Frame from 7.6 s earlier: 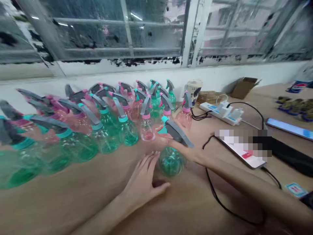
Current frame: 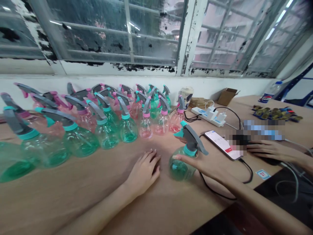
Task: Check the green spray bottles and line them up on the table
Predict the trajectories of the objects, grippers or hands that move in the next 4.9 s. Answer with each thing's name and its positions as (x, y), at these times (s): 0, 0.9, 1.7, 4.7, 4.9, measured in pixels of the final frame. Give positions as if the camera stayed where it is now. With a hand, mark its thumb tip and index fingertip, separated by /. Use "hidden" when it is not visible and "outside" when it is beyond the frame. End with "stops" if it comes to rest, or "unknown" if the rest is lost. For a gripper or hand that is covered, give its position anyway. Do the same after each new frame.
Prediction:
green spray bottle with grey trigger head: (184, 160) (196, 132) (193, 120) stops
green spray bottle with grey trigger head: (11, 162) (11, 162) (11, 162) (186, 166) (172, 153)
right hand: (181, 157)/(179, 145) (194, 127)/(198, 125) (190, 114)/(196, 114) (165, 166)/(161, 147) (163, 153)/(160, 144)

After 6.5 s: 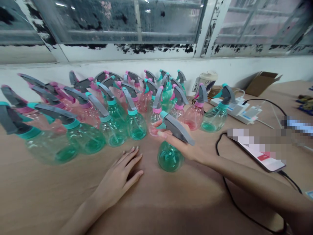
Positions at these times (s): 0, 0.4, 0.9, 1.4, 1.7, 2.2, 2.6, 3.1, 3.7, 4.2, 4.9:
green spray bottle with grey trigger head: (171, 149) (166, 148) (176, 160) (186, 167) (193, 173) (193, 174) (194, 174) (194, 181) (191, 182) (193, 185) (189, 182)
right hand: (158, 135)/(156, 128) (153, 135)/(151, 128) (166, 143)/(160, 135) (178, 148)/(173, 142) (182, 154)/(179, 151) (181, 159)/(179, 151) (180, 160)/(174, 151) (179, 166)/(174, 156) (179, 167)/(172, 153) (185, 166)/(181, 164) (179, 165)/(178, 152)

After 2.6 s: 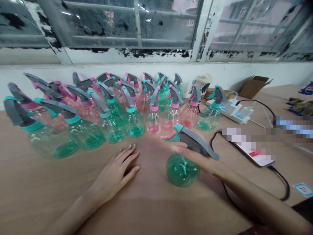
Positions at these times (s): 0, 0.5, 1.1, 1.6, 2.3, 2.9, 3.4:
green spray bottle with grey trigger head: (184, 162) (184, 167) (181, 167) (183, 170) (180, 168) (182, 173) (180, 173)
right hand: (172, 149)/(167, 143) (171, 154)/(167, 147) (170, 155)/(165, 143) (176, 154)/(174, 154) (170, 154)/(171, 144) (171, 155)/(173, 154) (176, 166)/(162, 138)

